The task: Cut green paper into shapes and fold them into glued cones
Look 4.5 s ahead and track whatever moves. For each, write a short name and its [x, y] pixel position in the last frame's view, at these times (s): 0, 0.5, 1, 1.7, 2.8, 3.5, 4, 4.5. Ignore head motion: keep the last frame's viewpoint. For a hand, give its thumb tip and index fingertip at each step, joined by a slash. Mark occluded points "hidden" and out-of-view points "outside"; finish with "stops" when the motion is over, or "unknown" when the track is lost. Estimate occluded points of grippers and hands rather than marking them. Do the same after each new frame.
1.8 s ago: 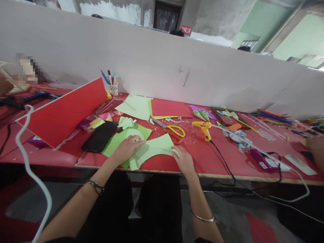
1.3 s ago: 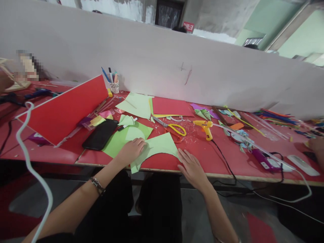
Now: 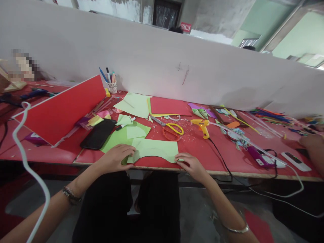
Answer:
pale green paper offcut with curved cutout: [154, 148] [155, 148] [157, 148] [155, 148] [157, 153] [159, 154] [156, 156] [159, 149]
left hand: [131, 164]/[134, 157] [135, 155]/[135, 155] [137, 150]/[139, 148] [141, 172]/[145, 155] [136, 168]/[137, 160] [137, 148]/[141, 145] [148, 146]/[152, 142] [157, 151]/[161, 140]
right hand: [178, 162]/[175, 163] [174, 154]/[179, 158] [175, 153]/[175, 149] [171, 172]/[168, 158] [178, 172]/[175, 162] [177, 152]/[175, 149] [161, 146]/[160, 139] [159, 143]/[158, 142]

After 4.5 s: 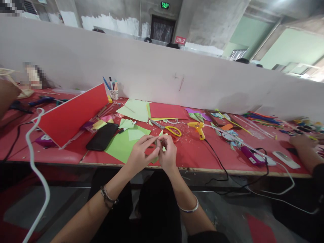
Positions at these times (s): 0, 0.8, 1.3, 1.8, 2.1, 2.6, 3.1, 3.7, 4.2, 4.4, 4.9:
pale green paper offcut with curved cutout: [159, 146] [157, 148] [156, 145] [155, 146] [157, 150] [159, 149] [156, 151] stops
left hand: [157, 148]/[161, 139] [152, 143]/[151, 128] [150, 143]/[149, 143] [145, 141]/[140, 151] [148, 141]/[148, 144] [152, 155]/[156, 147] [151, 159]/[153, 154] [151, 150]/[148, 151] [147, 147]/[150, 145] [157, 165]/[160, 153] [154, 173]/[156, 154]
right hand: [159, 141]/[159, 140] [159, 139]/[158, 143] [165, 136]/[164, 141] [164, 141]/[163, 144] [165, 144]/[163, 143] [168, 152]/[164, 151] [161, 156]/[160, 157] [161, 150]/[161, 150] stops

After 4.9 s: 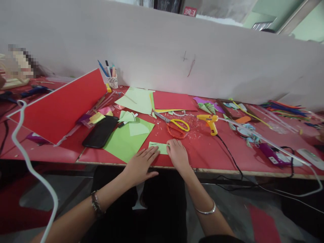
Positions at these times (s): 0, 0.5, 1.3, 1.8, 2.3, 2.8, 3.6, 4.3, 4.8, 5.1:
pale green paper offcut with curved cutout: [159, 148] [160, 147] [161, 148] [160, 158] [158, 153] [160, 152] [160, 151] [160, 150] [162, 145] [161, 152]
left hand: [158, 174]/[161, 152] [145, 171]/[152, 151] [142, 168]/[151, 152] [153, 170]/[157, 158] [157, 164]/[156, 160] [157, 160]/[155, 159] [157, 154]/[152, 159] [154, 148]/[154, 148] [160, 161]/[162, 149] [161, 174]/[162, 149]
right hand: [169, 146]/[168, 146] [159, 159]/[154, 150] [176, 166]/[173, 155] [166, 169]/[160, 159] [162, 160]/[160, 161] [162, 160]/[161, 160] [162, 152]/[165, 159] [163, 151]/[164, 152] [164, 149]/[163, 144] [162, 158]/[160, 147]

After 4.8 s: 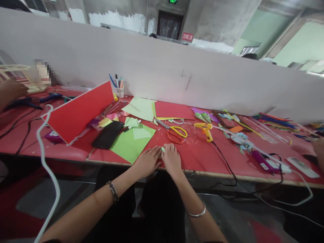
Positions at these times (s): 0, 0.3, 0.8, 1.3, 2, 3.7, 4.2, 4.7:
pale green paper offcut with curved cutout: [163, 150] [162, 156] [163, 166] [159, 160] [153, 131] [145, 106] stops
left hand: [161, 162]/[163, 151] [161, 175]/[163, 152] [161, 165]/[157, 166] [161, 151]/[154, 158] [151, 129]/[145, 140] unknown
right hand: [164, 151]/[164, 148] [163, 160]/[161, 150] [163, 166]/[162, 171] [162, 152]/[164, 162] [158, 125]/[160, 130] unknown

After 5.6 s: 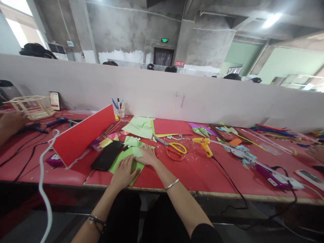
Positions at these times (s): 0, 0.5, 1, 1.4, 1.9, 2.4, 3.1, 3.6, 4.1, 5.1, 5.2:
small pale green quarter-circle paper: [137, 152] [141, 154] [145, 153] [153, 158] [157, 168] [160, 164] [161, 172] stops
right hand: [135, 158]/[138, 149] [147, 158]/[142, 152] [151, 163]/[149, 152] [164, 168]/[154, 164] [166, 173]/[160, 170] [160, 188]/[158, 174] [168, 182]/[166, 180] [172, 179]/[169, 179] [172, 177]/[171, 179] stops

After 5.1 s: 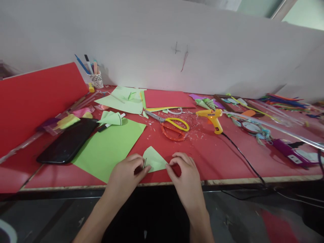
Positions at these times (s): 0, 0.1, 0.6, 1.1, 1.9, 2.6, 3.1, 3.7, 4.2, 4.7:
small pale green quarter-circle paper: [154, 160] [154, 160] [155, 160] [154, 159] [154, 160] [152, 160] [153, 159] [151, 165] [151, 168] [153, 169]
left hand: [149, 166]/[138, 174] [149, 165]/[139, 173] [149, 164]/[139, 174] [148, 164]/[141, 174] [148, 164]/[142, 173] [140, 165]/[140, 160] [144, 184]/[151, 173] [140, 188]/[149, 174] [143, 174]/[151, 164] [146, 169]/[158, 164]
right hand: [170, 164]/[170, 168] [171, 164]/[170, 167] [176, 164]/[169, 165] [167, 167]/[168, 166] [175, 166]/[169, 166] [158, 180]/[153, 171] [165, 177]/[158, 168] [162, 182]/[156, 159] [156, 192]/[152, 169] [163, 188]/[156, 175]

